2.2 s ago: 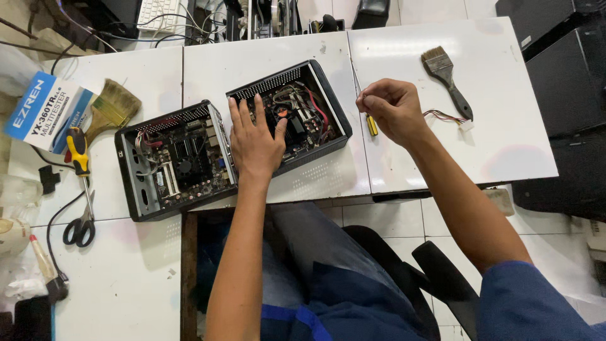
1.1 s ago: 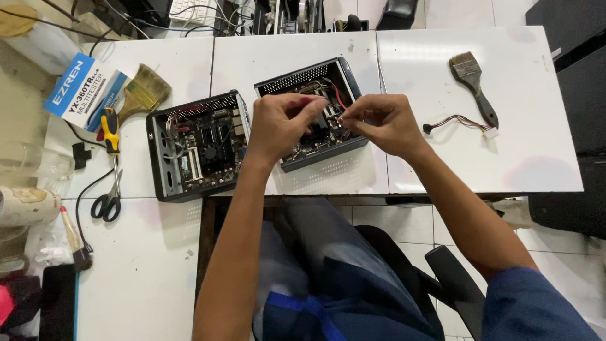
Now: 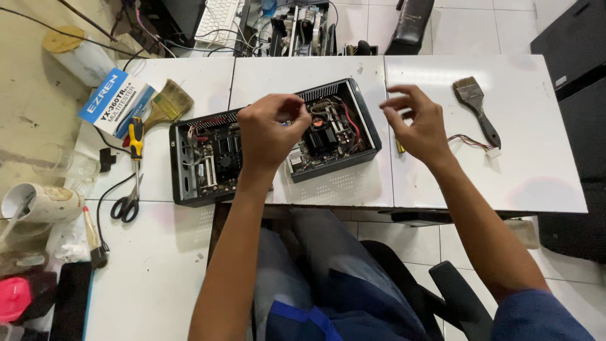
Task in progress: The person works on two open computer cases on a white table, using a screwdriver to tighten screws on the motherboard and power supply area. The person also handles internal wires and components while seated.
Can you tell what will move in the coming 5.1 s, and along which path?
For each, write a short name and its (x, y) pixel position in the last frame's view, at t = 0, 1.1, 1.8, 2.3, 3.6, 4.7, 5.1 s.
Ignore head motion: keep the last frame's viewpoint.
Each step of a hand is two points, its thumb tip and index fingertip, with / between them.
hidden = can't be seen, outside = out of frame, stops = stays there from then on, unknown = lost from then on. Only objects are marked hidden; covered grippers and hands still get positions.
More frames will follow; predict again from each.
long screwdriver with yellow handle: (397, 138) (393, 129) (398, 131) (407, 172) (369, 195) (379, 151) (387, 151)
left hand: (306, 108)/(305, 105) (377, 176)/(380, 182) (367, 177)/(368, 180) (299, 162)/(296, 157) (318, 186)/(310, 170) (324, 125)/(324, 117) (343, 125)/(343, 116)
right hand: (385, 110)/(386, 88) (393, 139)/(397, 131) (402, 139)/(400, 127) (408, 174)/(411, 174) (391, 196)/(376, 199) (398, 159)/(395, 159) (402, 159)/(398, 160)

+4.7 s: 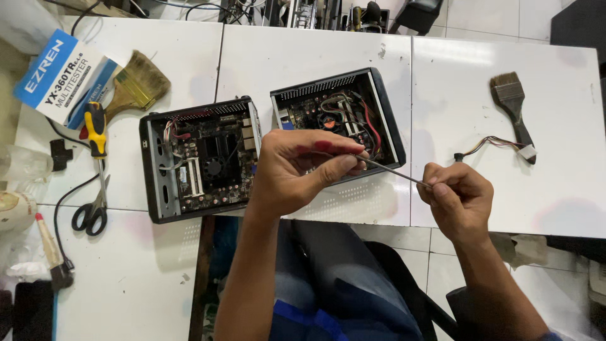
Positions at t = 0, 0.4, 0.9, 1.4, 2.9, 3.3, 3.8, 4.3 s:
long screwdriver with yellow handle: (417, 182) (428, 187) (412, 178) (404, 175) (445, 154) (454, 155) (450, 153) (450, 147)
open computer case with orange-centered fan: (338, 118) (338, 118) (338, 118) (338, 118) (341, 133) (345, 132) (351, 137) (352, 147)
left hand: (358, 162)/(359, 151) (388, 168)/(390, 156) (369, 152)/(366, 140) (359, 153)/(357, 135) (347, 160)/(325, 111) (341, 160)/(328, 113) (342, 162)/(337, 118) (348, 153)/(343, 120)
right hand: (433, 185)/(428, 184) (440, 189)/(434, 189) (431, 184)/(423, 182) (418, 181)/(415, 179) (462, 161)/(462, 160) (474, 163)/(473, 163) (467, 160)/(468, 161) (462, 156)/(462, 160)

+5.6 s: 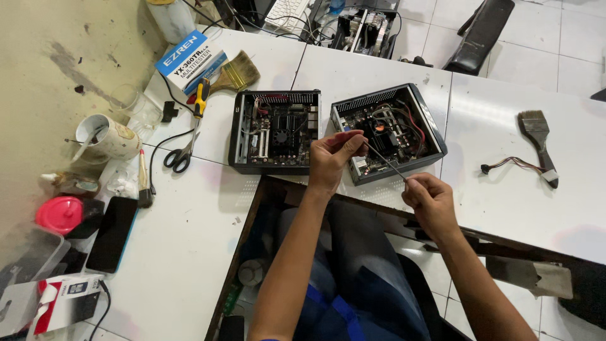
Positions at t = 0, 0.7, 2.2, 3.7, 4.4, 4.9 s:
long screwdriver with yellow handle: (398, 172) (334, 152) (405, 148) (410, 142) (414, 144) (385, 137)
open computer case with black fan: (275, 132) (275, 130) (295, 134) (304, 145) (302, 137) (307, 139)
left hand: (361, 137)/(361, 132) (312, 153)/(306, 164) (322, 172)/(316, 174) (325, 206)/(324, 164) (341, 174)/(316, 107) (317, 160)/(301, 119)
right hand: (410, 181)/(405, 179) (340, 161)/(336, 157) (409, 159)/(408, 156) (418, 155)/(416, 152) (421, 156)/(421, 152) (394, 147)/(395, 142)

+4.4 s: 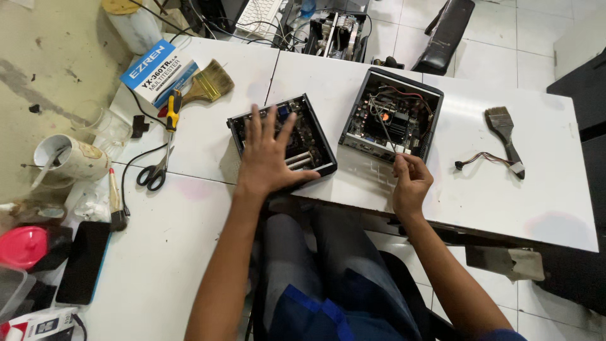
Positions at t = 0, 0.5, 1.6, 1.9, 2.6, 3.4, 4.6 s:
long screwdriver with yellow handle: (392, 145) (364, 141) (339, 110) (332, 108) (337, 112) (331, 132) (333, 124)
left hand: (323, 181)/(293, 115) (297, 167)/(278, 126) (284, 147)/(265, 118) (284, 148)/(268, 123) (283, 149)/(272, 142) (269, 147)/(275, 140) (290, 156)/(275, 140)
right hand: (399, 157)/(399, 153) (373, 150)/(374, 144) (350, 107)/(351, 106) (342, 103)/(343, 103) (346, 109)/(346, 108) (338, 127)/(338, 129) (343, 112)/(346, 118)

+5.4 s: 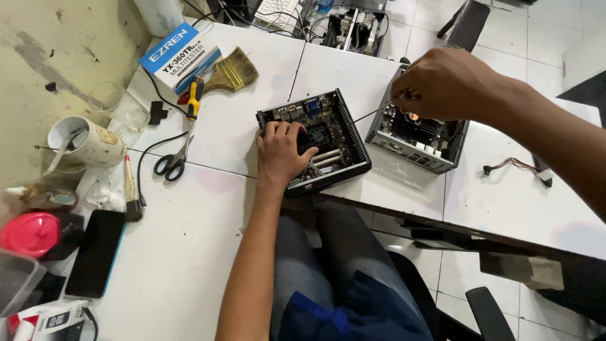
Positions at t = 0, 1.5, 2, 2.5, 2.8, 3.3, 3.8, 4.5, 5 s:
long screwdriver with yellow handle: (381, 108) (387, 108) (376, 123) (376, 126) (408, 122) (492, 137) (483, 149) (471, 152) (456, 152)
open computer case with black fan: (313, 142) (314, 138) (320, 138) (319, 138) (320, 132) stops
left hand: (317, 150)/(301, 133) (316, 146)/(304, 124) (326, 143)/(320, 143) (326, 147)/(322, 149) (341, 141)/(342, 136) (406, 155)/(405, 151) (403, 150)/(409, 142) (400, 157)/(399, 153) (393, 157)/(388, 160)
right hand: (399, 99)/(394, 101) (404, 101)/(398, 102) (391, 116)/(389, 117) (391, 120)/(388, 120) (422, 119)/(421, 118) (510, 142)/(509, 139) (498, 151)/(496, 149) (484, 155)/(480, 154) (473, 148)/(473, 155)

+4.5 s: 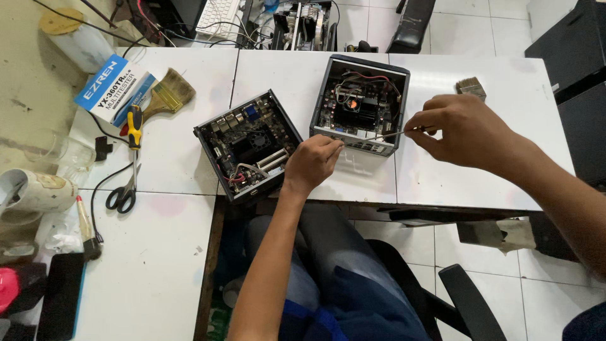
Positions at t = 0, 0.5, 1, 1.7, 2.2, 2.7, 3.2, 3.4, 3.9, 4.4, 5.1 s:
long screwdriver with yellow handle: (396, 134) (382, 137) (389, 135) (391, 128) (394, 129) (394, 127) (398, 106) (396, 68) (361, 57) (353, 59) (343, 78)
open computer case with orange-centered fan: (361, 104) (360, 105) (361, 104) (361, 104) (361, 104) (361, 104) (364, 104) (362, 105) (363, 108) (363, 108) (356, 121)
left hand: (342, 148)/(341, 144) (337, 150)/(334, 153) (337, 146)/(333, 149) (337, 150)/(336, 146) (334, 146)/(333, 140) (334, 143)/(332, 139) (332, 137)/(327, 115) (334, 146)/(336, 126) (336, 142)/(338, 133) (338, 143)/(338, 133) (339, 165)/(331, 161)
right hand: (407, 134)/(404, 134) (397, 130)/(398, 136) (401, 128)/(404, 133) (402, 128)/(407, 127) (408, 126)/(410, 129) (409, 123)/(409, 128) (416, 104)/(417, 105) (407, 61)/(413, 61) (369, 49)/(373, 51) (360, 49)/(363, 50) (350, 68)/(351, 69)

